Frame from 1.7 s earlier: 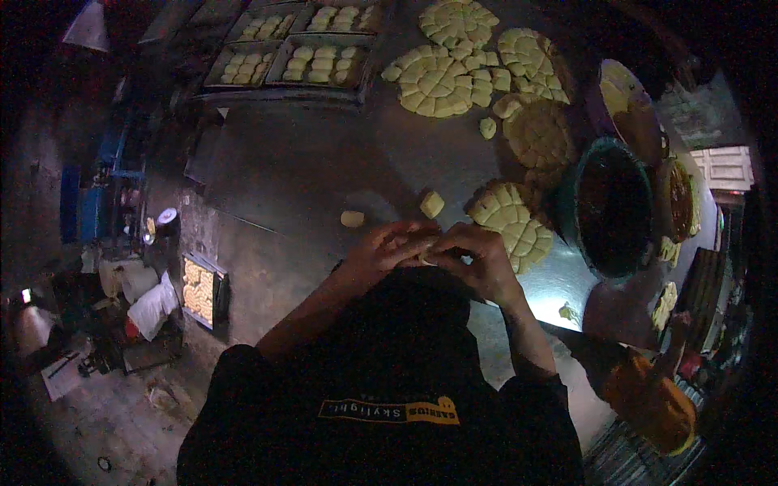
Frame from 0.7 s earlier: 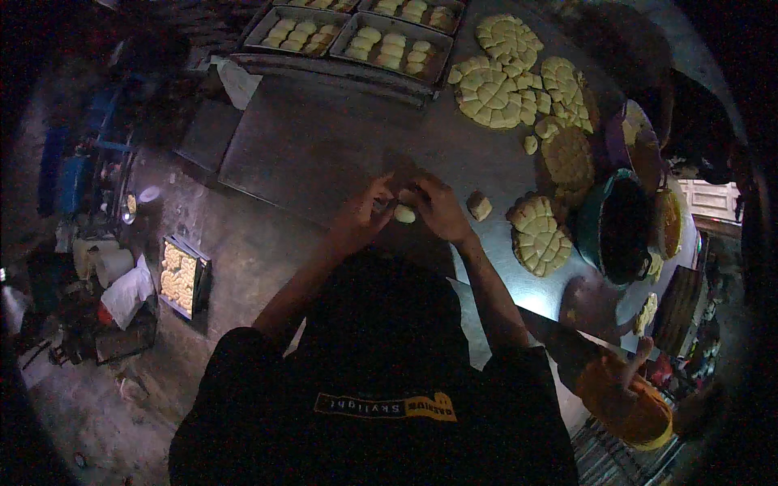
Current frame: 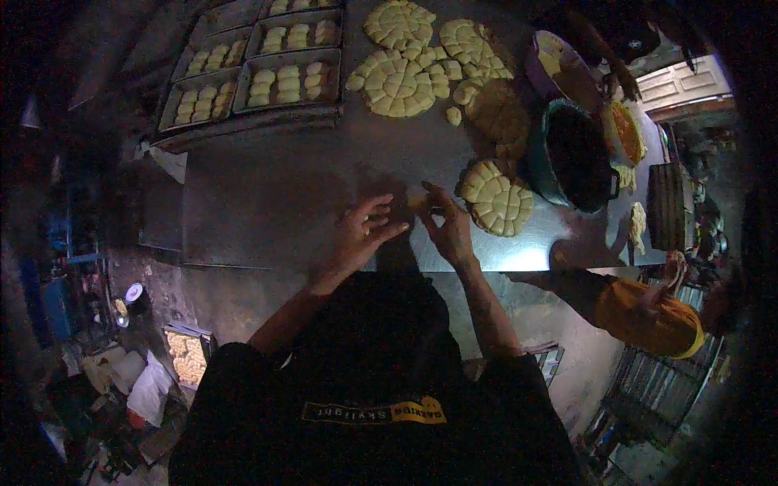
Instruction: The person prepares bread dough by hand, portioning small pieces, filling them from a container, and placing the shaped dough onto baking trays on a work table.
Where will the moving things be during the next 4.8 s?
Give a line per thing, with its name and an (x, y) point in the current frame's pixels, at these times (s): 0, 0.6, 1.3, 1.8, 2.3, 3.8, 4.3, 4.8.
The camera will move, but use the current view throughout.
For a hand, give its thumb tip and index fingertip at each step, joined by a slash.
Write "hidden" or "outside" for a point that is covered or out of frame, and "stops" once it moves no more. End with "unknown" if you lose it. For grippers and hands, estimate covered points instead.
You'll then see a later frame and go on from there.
small dough piece: (418, 203) (476, 220) (571, 148) (555, 165) (556, 155) (460, 221) (460, 233) (402, 214)
left hand: (398, 227)/(393, 200) (488, 241)/(480, 214) (526, 244)/(466, 170) (450, 243)/(386, 184) (415, 230)/(402, 194) (443, 220)/(440, 215) (460, 238)/(455, 221) (366, 245)/(372, 235)
right hand: (422, 213)/(424, 194) (462, 242)/(465, 218) (563, 162)/(559, 153) (559, 165)/(551, 162) (554, 159)/(549, 151) (477, 227)/(472, 211) (462, 245)/(458, 231) (402, 274)/(382, 256)

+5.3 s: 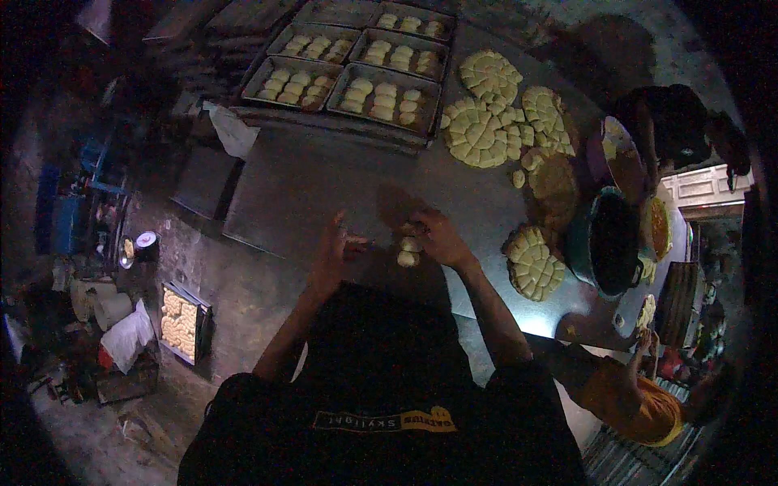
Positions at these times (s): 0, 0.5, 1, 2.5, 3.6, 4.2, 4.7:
oval dough bun: (408, 259) (406, 258) (373, 126) hidden hidden hidden hidden
oval dough bun: (410, 245) (407, 246) (375, 119) hidden hidden hidden hidden
small dough piece: (412, 230) (412, 235) (386, 117) hidden hidden hidden hidden
small dough piece: (519, 179) (519, 179) (519, 179) hidden (562, 345) (582, 279) (588, 247)
left hand: (343, 230)/(343, 213) (326, 222)/(332, 213) (307, 217)/(313, 213) (340, 209)/(347, 201) (543, 363)/(564, 329) (495, 282)/(471, 231) (475, 265)/(463, 228)
right hand: (411, 234)/(409, 218) (413, 266)/(403, 248) (390, 150)/(384, 118) (500, 204)/(505, 192) (538, 344)/(526, 336) (575, 248)/(573, 242) (591, 251)/(587, 249)

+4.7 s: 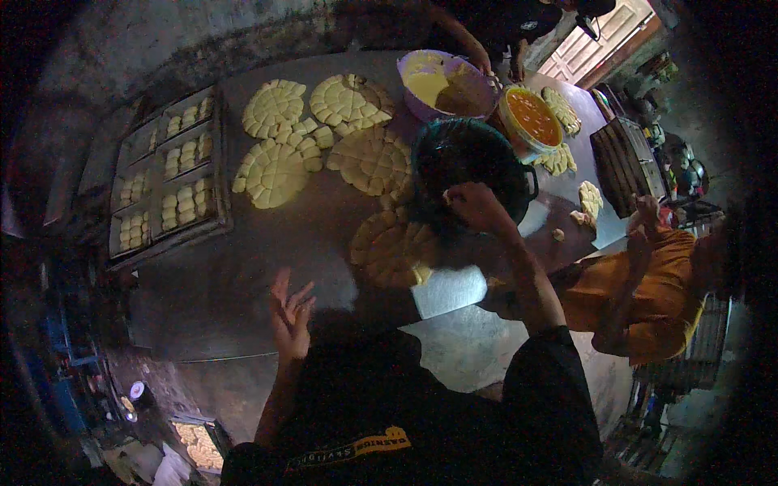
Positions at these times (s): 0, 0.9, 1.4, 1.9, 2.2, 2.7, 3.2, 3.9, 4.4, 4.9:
small dough piece: (447, 197) (269, 303) (301, 328) (337, 308) (343, 308) (306, 307) (279, 306) stops
small dough piece: hidden hidden hidden hidden hidden hidden hidden hidden (262, 313) (343, 321)
left hand: (301, 300)/(280, 272) (281, 312)/(278, 296) (308, 322)/(311, 311) (332, 300)/(342, 297) (347, 311)/(347, 289) (307, 313)/(314, 305) (204, 318)/(207, 296) (198, 357)/(207, 337) (261, 319)/(264, 306) (372, 346)/(382, 307)
right hand: (451, 199)/(450, 199) (296, 306)/(283, 288) (327, 336)/(323, 325) (357, 308)/(343, 291) (362, 314)/(353, 304) (334, 346)/(315, 336) (292, 310)/(281, 296) (261, 152)/(260, 147) (276, 314)/(271, 299) (355, 322)/(348, 311)

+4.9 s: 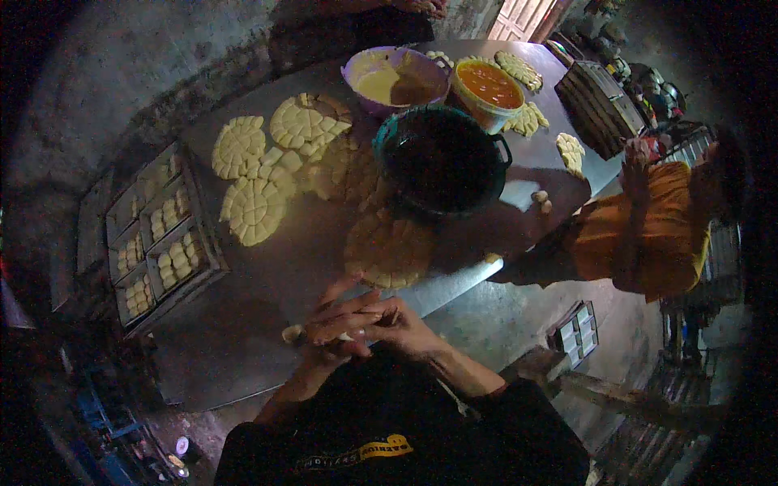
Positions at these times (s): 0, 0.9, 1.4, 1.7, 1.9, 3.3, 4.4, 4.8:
small dough piece: (345, 335) (469, 85) (464, 76) (314, 288) (271, 315) (320, 318) (285, 322) (277, 329)
left hand: (377, 353)/(378, 313) (315, 315)/(285, 297) (307, 312)/(295, 291) (299, 310)/(305, 296) (273, 324)/(279, 312) (321, 314)/(324, 300) (243, 352)/(246, 337) (240, 375)/(245, 358)
right hand: (359, 333)/(350, 325) (474, 92)/(470, 90) (455, 85)/(453, 80) (321, 254)/(319, 257) (285, 305)/(279, 298) (346, 316)/(332, 306) (292, 323)/(282, 311) (295, 341)/(282, 333)

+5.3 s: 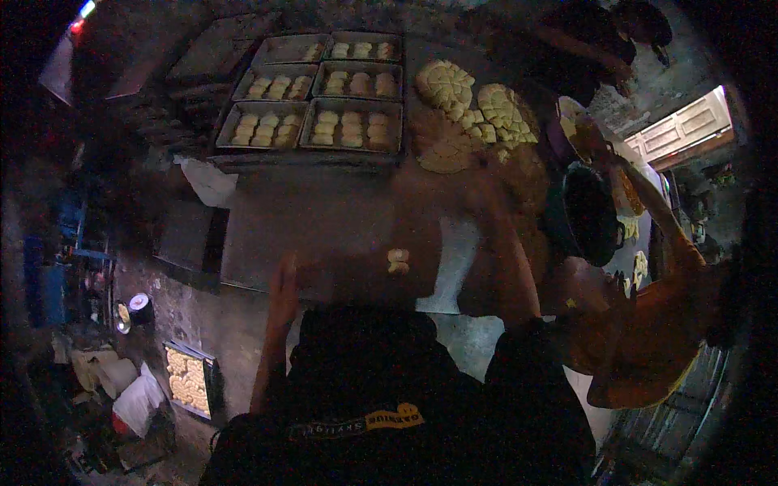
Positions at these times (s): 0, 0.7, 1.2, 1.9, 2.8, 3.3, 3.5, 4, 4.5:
small dough piece: hidden (503, 198) (536, 257) (564, 272) (571, 227) (481, 260) (437, 260) (457, 274) (488, 281)
left hand: (290, 262)/(300, 251) (378, 268)/(385, 263) (535, 273)/(531, 254) (569, 308)/(552, 250) (499, 277)/(462, 225) (449, 262)/(451, 254) (419, 259)/(421, 256) (446, 268)/(447, 259) (490, 278)/(488, 272)
right hand: (464, 167)/(470, 161) (496, 203)/(505, 196) (530, 274)/(544, 254) (572, 276)/(560, 274) (569, 227)/(570, 214) (501, 238)/(488, 248) (456, 251)/(444, 251) (474, 287)/(471, 265) (505, 279)/(504, 267)

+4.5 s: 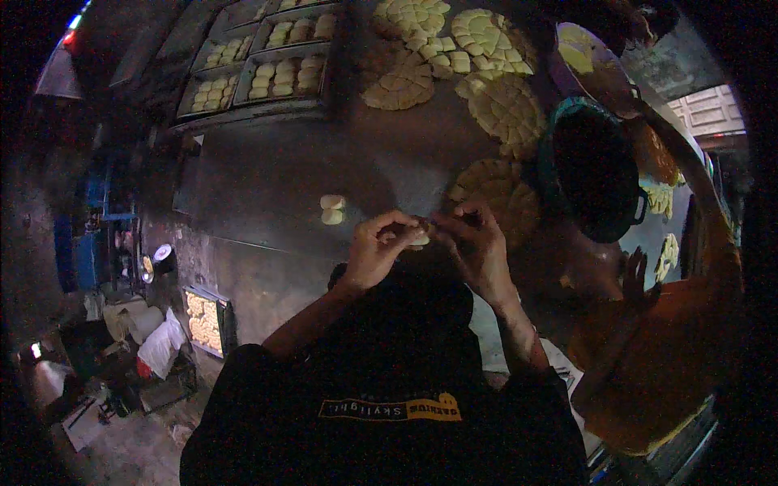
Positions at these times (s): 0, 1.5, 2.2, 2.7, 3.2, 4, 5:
small dough piece: (332, 216) (332, 216) (324, 213) (236, 24) (246, 20) (237, 21) hidden
small dough piece: (332, 203) (332, 203) (325, 201) (239, 20) (249, 15) (240, 16) hidden
small dough piece: (417, 237) (335, 188) (321, 188) (237, 16) (249, 9) (243, 10) hidden
left hand: (420, 234)/(422, 226) (269, 205)/(267, 186) (251, 211)/(253, 205) (266, 220)/(266, 214) (268, 231)/(269, 226) (242, 206)/(245, 202) (455, 175)/(447, 154)
right hand: (442, 237)/(440, 221) (339, 190)/(340, 178) (330, 212)/(320, 192) (248, 29)/(245, 16) (253, 18)/(253, 7) (466, 71)/(470, 56) (510, 251)/(519, 237)

